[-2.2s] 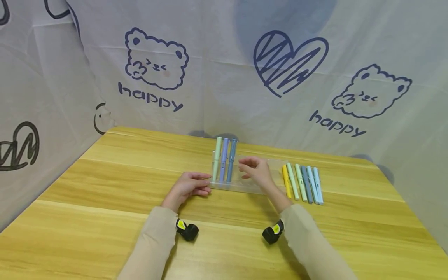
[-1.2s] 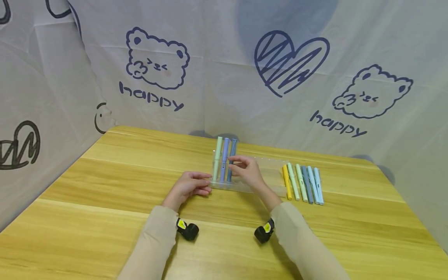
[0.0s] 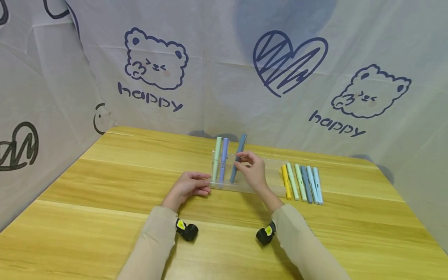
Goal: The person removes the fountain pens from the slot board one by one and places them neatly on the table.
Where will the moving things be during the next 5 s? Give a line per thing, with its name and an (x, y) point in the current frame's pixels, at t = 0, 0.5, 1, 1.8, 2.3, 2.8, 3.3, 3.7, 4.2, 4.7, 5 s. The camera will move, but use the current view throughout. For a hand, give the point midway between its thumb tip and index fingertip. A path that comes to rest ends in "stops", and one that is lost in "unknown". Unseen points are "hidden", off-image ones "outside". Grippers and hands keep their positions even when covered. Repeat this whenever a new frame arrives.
dark blue fountain pen: (238, 158) (247, 162) (255, 167) (274, 165) (288, 168) (300, 169) (312, 172) (318, 174) (324, 179) (326, 185) (324, 187)
right hand: (234, 158) (242, 160) (250, 162) (269, 159) (282, 161) (293, 164) (304, 165) (310, 167) (315, 172) (320, 177) (318, 179)

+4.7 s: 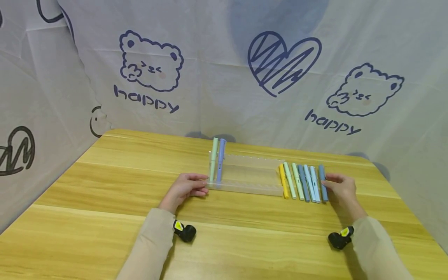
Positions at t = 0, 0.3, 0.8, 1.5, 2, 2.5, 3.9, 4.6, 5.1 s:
right hand: (317, 176) (315, 177) (314, 179) (315, 177) (318, 170) (314, 169) (289, 166) (274, 167) (262, 166)

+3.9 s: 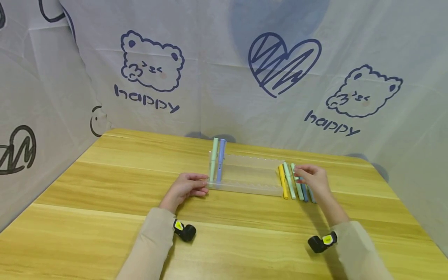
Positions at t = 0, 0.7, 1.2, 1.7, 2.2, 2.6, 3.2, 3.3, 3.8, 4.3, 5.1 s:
right hand: (289, 167) (274, 167) (261, 167) (249, 166) (239, 166) (233, 164) (226, 162) (225, 162) (217, 162) stops

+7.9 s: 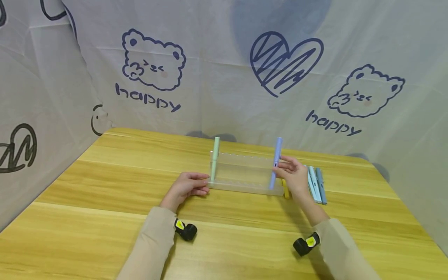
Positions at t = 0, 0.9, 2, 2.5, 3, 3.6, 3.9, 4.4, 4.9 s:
purple fountain pen: (276, 163) (301, 166) (326, 174) (331, 182) (329, 185) stops
right hand: (271, 160) (295, 163) (317, 169) (324, 179) (322, 182) (321, 183) (321, 184) (323, 182) (322, 178)

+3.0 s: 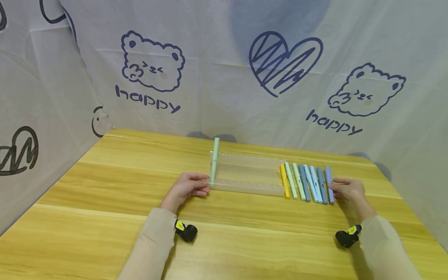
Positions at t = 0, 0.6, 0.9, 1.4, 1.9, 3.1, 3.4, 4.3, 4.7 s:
right hand: (323, 181) (322, 182) (322, 183) (324, 182) (323, 177) (298, 171) (289, 170) (265, 170) (252, 169)

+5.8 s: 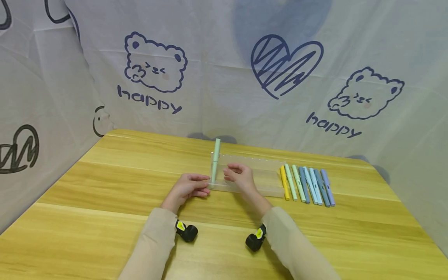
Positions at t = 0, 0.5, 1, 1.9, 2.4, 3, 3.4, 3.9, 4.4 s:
pale green fountain pen: (216, 161) (216, 161) (216, 161) (215, 161) (215, 161) (215, 161) (216, 159) (220, 154) (230, 155)
right hand: (224, 167) (217, 164) (214, 164) (214, 165) (214, 166) (214, 164) (214, 161) (218, 156) (229, 156)

